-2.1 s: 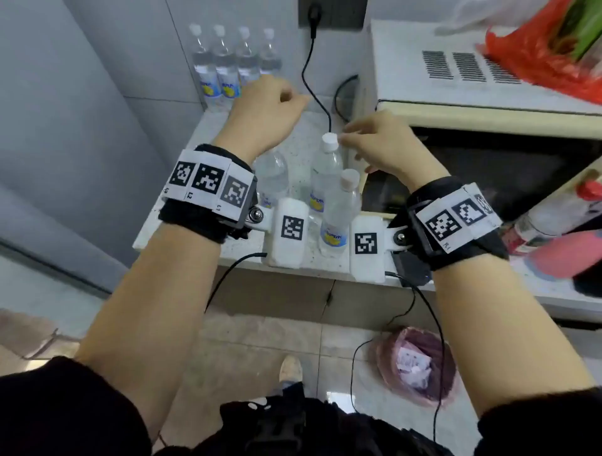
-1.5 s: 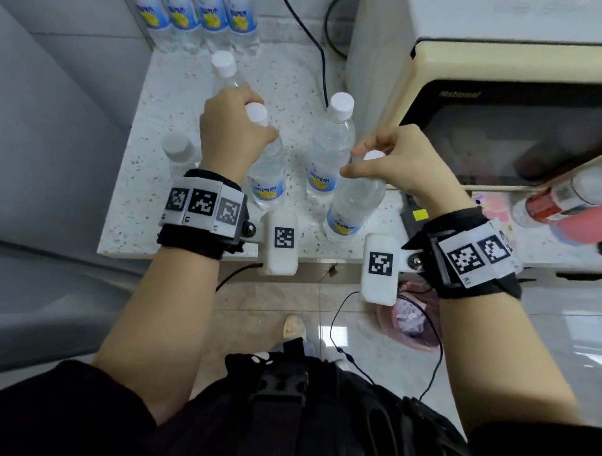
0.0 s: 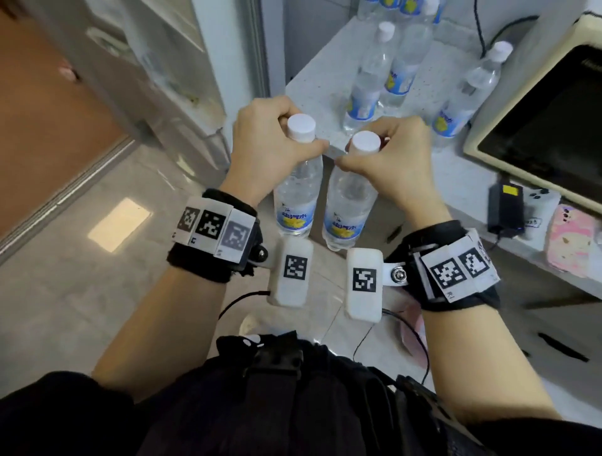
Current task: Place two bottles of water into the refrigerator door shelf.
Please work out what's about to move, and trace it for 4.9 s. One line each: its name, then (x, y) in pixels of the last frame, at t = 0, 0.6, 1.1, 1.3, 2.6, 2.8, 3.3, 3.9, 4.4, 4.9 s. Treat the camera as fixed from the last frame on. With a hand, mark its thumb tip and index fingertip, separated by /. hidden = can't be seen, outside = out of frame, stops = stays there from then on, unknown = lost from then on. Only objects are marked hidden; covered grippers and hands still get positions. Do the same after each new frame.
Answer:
clear water bottle with white cap: (298, 181) (79, 129) (83, 21) (111, 29) (149, 72) (154, 77) stops
clear water bottle with white cap: (350, 196) (106, 131) (102, 22) (124, 35) (182, 104) stops
clear water bottle with white cap: (369, 80) (369, 80) (369, 80) (369, 80) (369, 80) (369, 80) (369, 80) (369, 80) (375, 72) (379, 70)
clear water bottle with white cap: (468, 94) (468, 94) (468, 94) (468, 94) (468, 94) (468, 94) (468, 94) (468, 94) (465, 103) (454, 105)
left hand: (330, 143)/(301, 132) (94, 80)/(62, 70) outside outside (138, 35)/(156, 47) (183, 65)/(191, 74) (328, 163)/(332, 164) (398, 63)/(391, 20) (396, 68)/(374, 53) (399, 61)/(379, 52)
right hand: (336, 159)/(352, 158) (106, 80)/(122, 79) outside outside/(145, 15) (175, 69)/(177, 84) (205, 96)/(204, 105) (328, 176)/(329, 177) (448, 109)/(466, 99) (455, 79)/(487, 77) (448, 77)/(474, 70)

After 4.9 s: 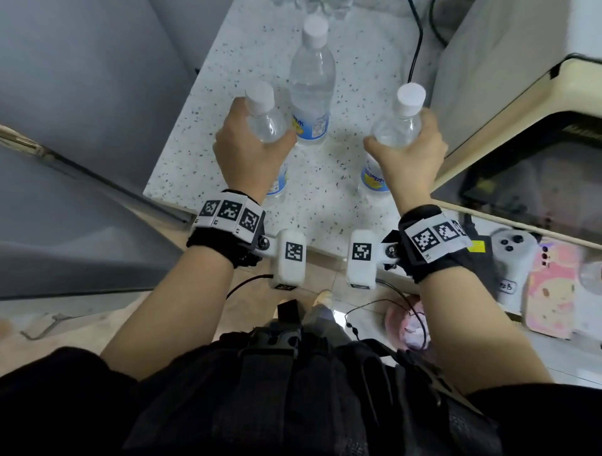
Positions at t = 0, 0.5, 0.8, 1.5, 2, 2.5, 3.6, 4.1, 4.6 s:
clear water bottle with white cap: (269, 139) (262, 171) (239, 240) outside outside outside outside outside outside
clear water bottle with white cap: (391, 141) (368, 190) (338, 237) (84, 437) outside outside outside outside outside
left hand: (292, 127)/(259, 114) (284, 165)/(259, 141) (263, 241)/(236, 206) outside outside outside outside outside outside
right hand: (369, 135)/(405, 113) (341, 187)/(375, 176) (299, 256)/(331, 230) outside outside outside outside outside outside

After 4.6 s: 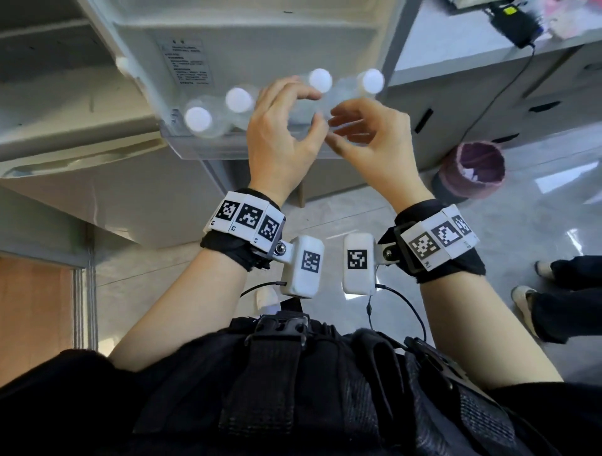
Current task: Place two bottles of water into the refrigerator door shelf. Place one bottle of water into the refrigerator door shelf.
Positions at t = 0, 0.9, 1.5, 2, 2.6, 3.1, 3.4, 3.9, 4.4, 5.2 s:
clear water bottle with white cap: outside outside outside outside outside (435, 69) (416, 122) (294, 236) (156, 178) (126, 72)
left hand: (314, 115)/(316, 104) (508, 37)/(515, 28) outside outside outside (487, 20)/(455, 31) (469, 81)/(438, 91) (323, 207)/(282, 226) (170, 145)/(125, 160) (128, 45)/(93, 56)
right hand: (327, 134)/(334, 116) (525, 52)/(524, 41) outside outside outside (476, 34)/(469, 35) (448, 97)/(440, 100) (339, 188)/(323, 188) (180, 96)/(166, 99) (181, 88)/(186, 88)

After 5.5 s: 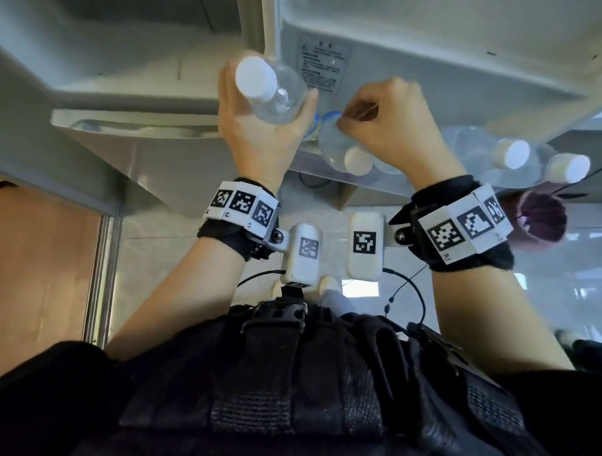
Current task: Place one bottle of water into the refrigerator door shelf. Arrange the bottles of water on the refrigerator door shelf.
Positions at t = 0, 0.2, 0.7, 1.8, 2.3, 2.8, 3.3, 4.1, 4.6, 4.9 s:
clear water bottle with white cap: (475, 152) (475, 152) (475, 152) (490, 185) (489, 144) (491, 136) stops
clear water bottle with white cap: (533, 165) (533, 165) (533, 165) (537, 201) (536, 161) (571, 138) (542, 191) stops
clear water bottle with white cap: (342, 146) (342, 146) (342, 146) (342, 146) (342, 146) (349, 150) (357, 154) (363, 116) (374, 86) (374, 86)
clear water bottle with white cap: (386, 165) (386, 165) (386, 165) (386, 165) (386, 165) (386, 165) (412, 161) (421, 132) (418, 144) (423, 152)
clear water bottle with white cap: (280, 96) (291, 109) (310, 121) (278, 117) (278, 117) (278, 117) (278, 117) (278, 117) (293, 124) (301, 120)
left hand: (311, 89)/(260, 72) (322, 110)/(279, 80) (336, 137)/(315, 105) (507, 204)/(514, 165) (502, 122)/(514, 95) (486, 80)/(479, 63) (381, 172)/(370, 141) (394, 91)/(385, 61) (324, 123)/(294, 88) (328, 110)/(304, 102)
right hand: (338, 120)/(339, 118) (340, 122)/(341, 122) (355, 121)/(350, 123) (562, 196)/(581, 172) (523, 142)/(553, 121) (543, 124)/(563, 102) (393, 185)/(414, 139) (405, 95)/(427, 95) (394, 115)/(425, 91) (434, 137)/(451, 109)

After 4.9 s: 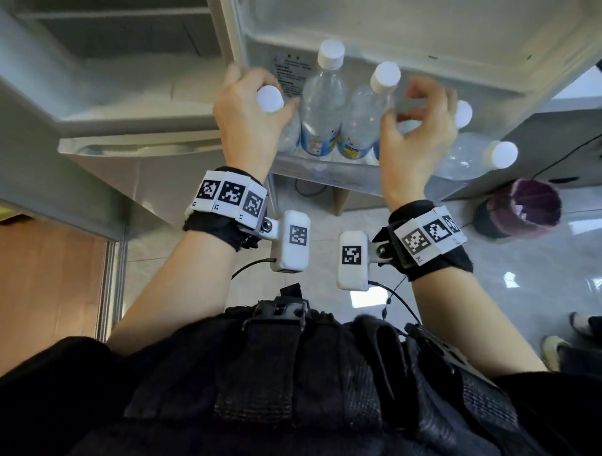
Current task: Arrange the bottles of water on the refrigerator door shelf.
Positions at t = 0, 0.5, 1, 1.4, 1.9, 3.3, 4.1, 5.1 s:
clear water bottle with white cap: (414, 127) (414, 138) (416, 118) (415, 122) (415, 122) (426, 126) (426, 112) (426, 112)
clear water bottle with white cap: (470, 156) (470, 156) (470, 156) (470, 156) (486, 153) (475, 126) (471, 122) (471, 122)
clear water bottle with white cap: (365, 113) (365, 113) (365, 113) (383, 120) (399, 117) (390, 88) (375, 117) (369, 115)
clear water bottle with white cap: (280, 120) (287, 95) (279, 90) (279, 90) (279, 90) (279, 90) (260, 70) (280, 83)
left hand: (298, 104)/(276, 99) (306, 82)/(290, 55) (377, 99)/(371, 70) (395, 117)/(381, 109) (399, 75)/(394, 61) (461, 94)/(435, 75) (343, 52)/(317, 40) (342, 83)/(325, 67)
right hand: (392, 117)/(404, 91) (426, 127)/(456, 115) (415, 88)/(437, 87) (477, 96)/(477, 89) (465, 133)/(472, 137) (483, 98)/(486, 109) (412, 83)/(415, 75) (371, 81)/(390, 72)

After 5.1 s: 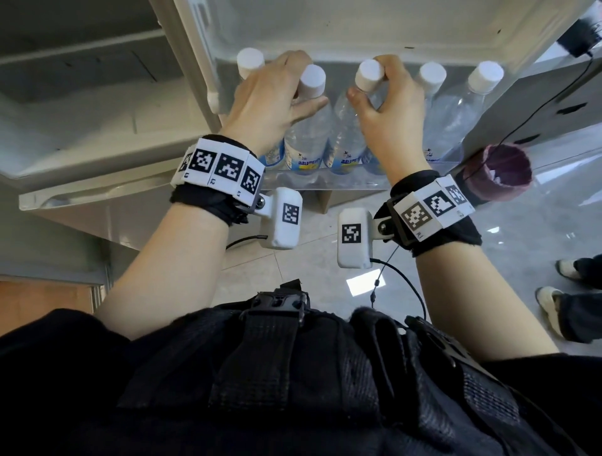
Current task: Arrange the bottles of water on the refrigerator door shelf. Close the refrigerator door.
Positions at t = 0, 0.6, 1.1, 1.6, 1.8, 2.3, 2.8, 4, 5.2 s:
clear water bottle with white cap: (259, 103) (261, 115) (264, 123) (267, 121) (268, 121) (270, 115) (270, 115) hidden hidden
grey refrigerator door: (376, 42) (376, 42) (376, 42) (376, 42) (376, 42) (376, 42) (376, 42) (368, 223) (43, 178)
left hand: (324, 94)/(303, 79) (265, 87)/(252, 55) (281, 97)/(255, 66) (281, 88)/(256, 71) (278, 85)/(257, 67) (431, 35)/(435, 28) (509, 65)/(513, 61) (465, 323)/(409, 333) outside
right hand: (353, 87)/(369, 74) (318, 76)/(322, 57) (307, 90)/(310, 61) (304, 84)/(309, 58) (305, 87)/(312, 53) (518, 38)/(497, 74) (534, 37)/(546, 12) (494, 316)/(484, 260) outside

